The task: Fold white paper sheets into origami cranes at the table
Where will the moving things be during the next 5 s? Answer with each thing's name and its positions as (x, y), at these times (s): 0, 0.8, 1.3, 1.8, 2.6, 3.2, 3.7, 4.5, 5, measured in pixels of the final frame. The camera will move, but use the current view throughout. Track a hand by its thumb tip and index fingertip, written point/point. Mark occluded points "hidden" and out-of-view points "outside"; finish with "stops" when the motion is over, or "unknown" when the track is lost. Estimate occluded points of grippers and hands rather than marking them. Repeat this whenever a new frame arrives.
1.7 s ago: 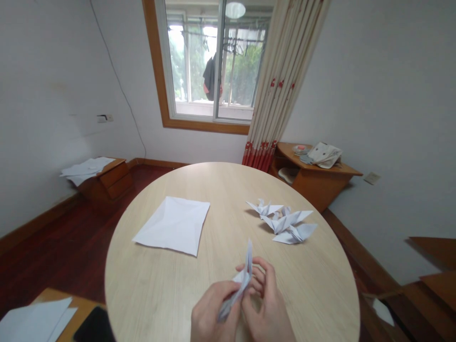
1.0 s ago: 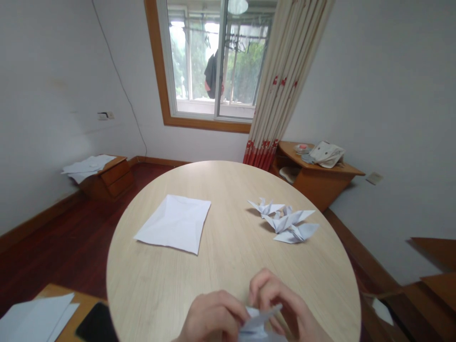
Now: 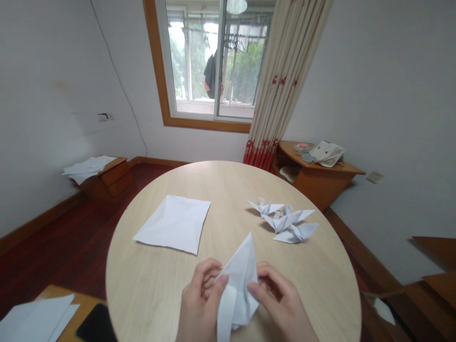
white origami crane paper: (238, 285) (233, 281) (229, 283) (225, 261) (237, 275) (239, 262) (238, 264) (239, 265) (245, 274)
left hand: (226, 276)/(221, 272) (245, 305)/(226, 265) (234, 287)/(220, 274) (228, 286)/(220, 255) (230, 297)/(227, 271) (226, 282)/(219, 264) (221, 286)/(222, 261) (229, 278)/(221, 267) (229, 282)/(214, 274)
right hand: (249, 280)/(249, 288) (245, 284)/(240, 257) (244, 280)/(235, 255) (241, 280)/(230, 268) (249, 267)/(235, 262) (255, 267)/(252, 257) (255, 262)/(261, 241) (254, 263)/(270, 243) (258, 270)/(270, 249)

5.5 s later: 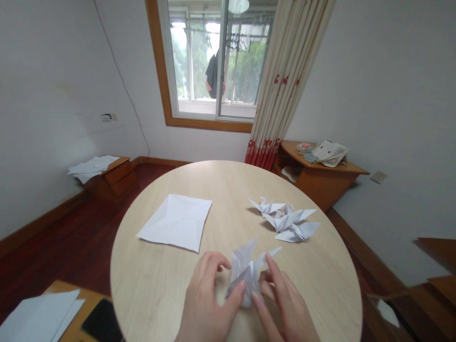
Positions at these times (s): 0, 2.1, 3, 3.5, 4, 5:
white origami crane paper: (247, 273) (221, 306) (174, 220) (169, 208) (171, 213) (171, 213)
white origami crane paper: (298, 233) (298, 233) (298, 233) (311, 238) (260, 280) (247, 276)
left hand: (233, 278)/(229, 275) (197, 320)/(199, 284) (184, 223)/(178, 210) (195, 226)/(199, 215) (256, 301)/(255, 287) (247, 297)/(240, 271)
right hand: (254, 293)/(262, 260) (310, 341)/outside (204, 251)/(190, 235) (311, 236)/(308, 240) unknown

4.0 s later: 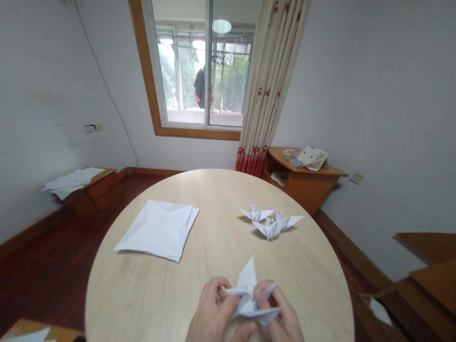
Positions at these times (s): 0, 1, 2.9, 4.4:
white origami crane paper: (249, 296) (236, 294) (210, 291) (230, 301)
left hand: (247, 320)/(246, 304) (238, 316)/(230, 288) (208, 283)/(198, 305) (224, 309)/(221, 331)

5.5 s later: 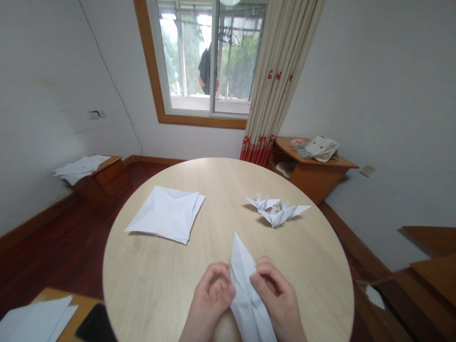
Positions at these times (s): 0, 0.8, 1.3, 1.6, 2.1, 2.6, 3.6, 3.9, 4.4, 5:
white origami crane paper: (247, 290) (241, 286) (245, 281) (233, 288) (238, 290) (240, 292) (220, 298) (228, 293) (233, 303) (240, 297)
left hand: (237, 287)/(229, 284) (230, 283)/(232, 280) (233, 291)/(245, 289) (223, 275)/(220, 264) (235, 301)/(227, 290) (229, 294)/(229, 299) (211, 282)/(210, 285) (209, 268)/(214, 268) (208, 269)/(204, 259) (219, 315)/(227, 310)
right hand: (249, 272)/(251, 286) (247, 277)/(243, 288) (248, 274)/(248, 283) (244, 287)/(239, 269) (250, 285)/(246, 275) (254, 284)/(252, 306) (242, 276)/(230, 282) (249, 290)/(254, 249) (258, 274)/(249, 268) (259, 260)/(250, 253)

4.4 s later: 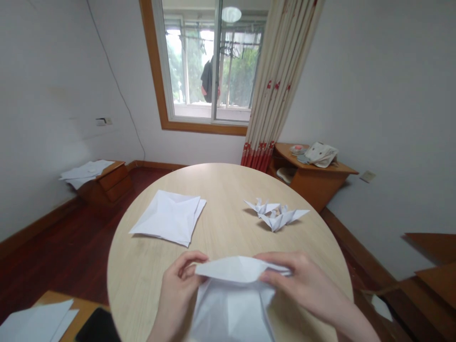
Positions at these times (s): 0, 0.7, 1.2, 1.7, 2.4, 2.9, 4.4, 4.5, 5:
white origami crane paper: (234, 296) (241, 296) (225, 286) (201, 253) (172, 214) stops
white origami crane paper: (276, 222) (276, 222) (276, 222) (276, 222) (279, 220) (253, 279) (240, 298) (243, 292) (239, 273)
left hand: (211, 268)/(206, 259) (221, 315)/(228, 311) (210, 328)/(224, 307) unknown
right hand: (257, 272)/(250, 268) (260, 263)/(251, 256) (250, 312)/(238, 288) unknown

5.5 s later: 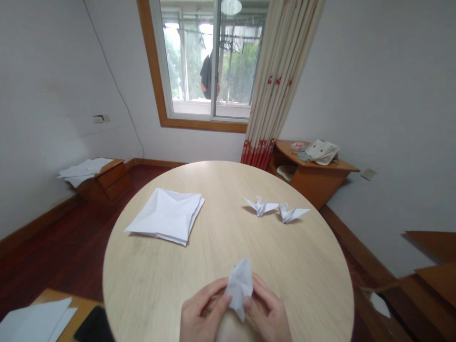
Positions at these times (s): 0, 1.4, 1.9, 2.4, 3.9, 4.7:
white origami crane paper: (240, 286) (234, 306) (234, 301) (233, 287) (231, 293) (240, 309)
left hand: (230, 297)/(226, 284) (218, 298)/(226, 300) (216, 304)/(220, 306) (218, 293)/(224, 292) (228, 311)/(228, 307) (232, 321)/(222, 320)
right hand: (243, 292)/(231, 281) (247, 291)/(248, 300) (248, 281)/(250, 283) unknown

